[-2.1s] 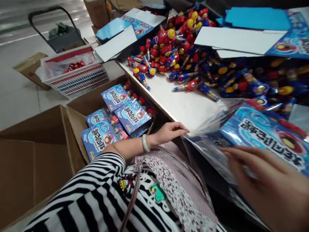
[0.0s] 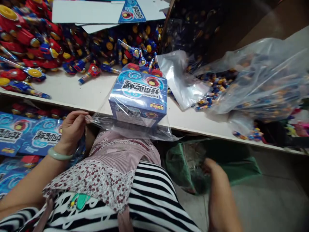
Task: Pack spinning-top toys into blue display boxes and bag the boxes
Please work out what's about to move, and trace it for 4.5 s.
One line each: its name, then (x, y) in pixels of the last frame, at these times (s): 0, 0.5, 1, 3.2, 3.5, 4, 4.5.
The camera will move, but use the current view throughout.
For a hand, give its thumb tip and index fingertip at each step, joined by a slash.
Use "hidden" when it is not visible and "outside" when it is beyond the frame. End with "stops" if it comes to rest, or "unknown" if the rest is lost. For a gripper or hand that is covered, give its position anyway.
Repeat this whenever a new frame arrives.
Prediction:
filled blue display box: (139, 95) (139, 95) (139, 95) outside outside outside hidden
clear plastic bag: (133, 126) (137, 129) (139, 126) outside outside outside hidden
left hand: (86, 114)/(87, 113) (68, 128)/(77, 128) (100, 125)/(103, 108) outside unknown
right hand: (194, 141)/(196, 140) (179, 158)/(174, 150) (162, 139)/(163, 121) (25, 97)/(4, 82) outside outside (99, 46)/(97, 46)

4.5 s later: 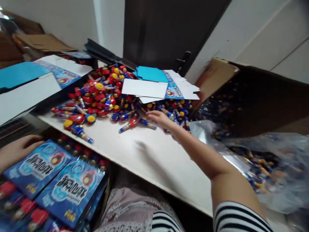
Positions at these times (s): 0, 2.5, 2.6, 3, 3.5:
folding blue and white display box: (159, 86) (168, 145) (162, 140) (158, 138) (156, 136)
right hand: (148, 117)/(145, 115) (225, 188)/(217, 174) (254, 201)/(249, 185) (188, 160)/(181, 154) (214, 134)/(205, 128)

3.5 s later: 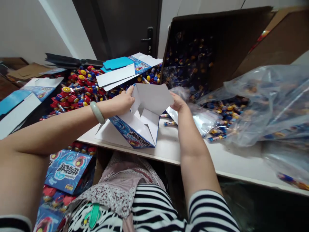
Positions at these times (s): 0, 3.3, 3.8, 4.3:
folding blue and white display box: (139, 117) (145, 111) (146, 112) (148, 123)
right hand: (164, 91)/(162, 90) (161, 120)/(151, 115) (152, 109)/(158, 98) (150, 114)/(151, 116)

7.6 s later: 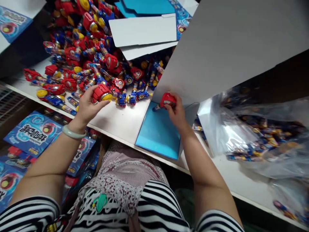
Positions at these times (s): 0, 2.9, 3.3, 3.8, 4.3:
red spinning-top toy: (101, 94) (156, 111) stops
red spinning-top toy: hidden (177, 126) (177, 124) (159, 123) (153, 126)
red spinning-top toy: hidden (91, 94) (91, 94) (110, 96) (135, 122)
left hand: (107, 102)/(98, 85) (63, 91)/(64, 87) (90, 99)/(87, 94) (110, 109)/(102, 101) (134, 132)/(134, 122)
right hand: (165, 103)/(167, 91) (173, 118)/(165, 112) (168, 126)/(182, 118) (151, 128)/(158, 116) (143, 138)/(151, 119)

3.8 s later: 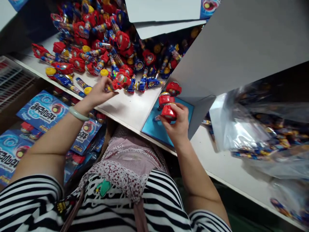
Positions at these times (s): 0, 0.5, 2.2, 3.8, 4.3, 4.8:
red spinning-top toy: (168, 113) (162, 115) stops
red spinning-top toy: (121, 80) (145, 108) (159, 130) stops
blue spinning-top toy: hidden hidden (230, 93) (191, 99) stops
blue spinning-top toy: hidden hidden hidden (214, 110) (195, 111) (185, 110)
blue spinning-top toy: (142, 85) (142, 85) (142, 85) (142, 85) (152, 80) (165, 55)
left hand: (120, 94)/(112, 85) (143, 118)/(143, 109) (152, 76)/(147, 56) (172, 69)/(172, 55) (150, 84)/(152, 78) (173, 75)/(183, 39)
right hand: (161, 116)/(170, 104) (152, 124)/(164, 105) (202, 96)/(242, 74) (196, 110)/(224, 95) (185, 115)/(203, 107) (193, 110)/(217, 81)

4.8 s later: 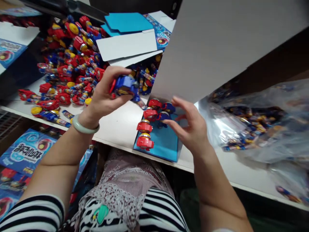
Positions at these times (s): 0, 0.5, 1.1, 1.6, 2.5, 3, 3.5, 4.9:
blue spinning-top toy: (126, 86) (195, 110) (186, 112) (179, 112) stops
blue spinning-top toy: hidden hidden hidden hidden (141, 75) (189, 125) (182, 124) (181, 121)
left hand: (135, 98)/(133, 75) (171, 111)/(176, 104) (171, 113)/(173, 108) (138, 88)/(139, 89) (148, 71)/(139, 57) (121, 98)/(123, 88) (124, 103)/(126, 97) (125, 90)/(130, 86)
right hand: (162, 120)/(171, 95) (187, 114)/(196, 102) (183, 116)/(188, 104) (183, 115)/(183, 106) (132, 91)/(145, 57) (184, 129)/(193, 118) (180, 128)/(184, 116) (181, 123)/(179, 113)

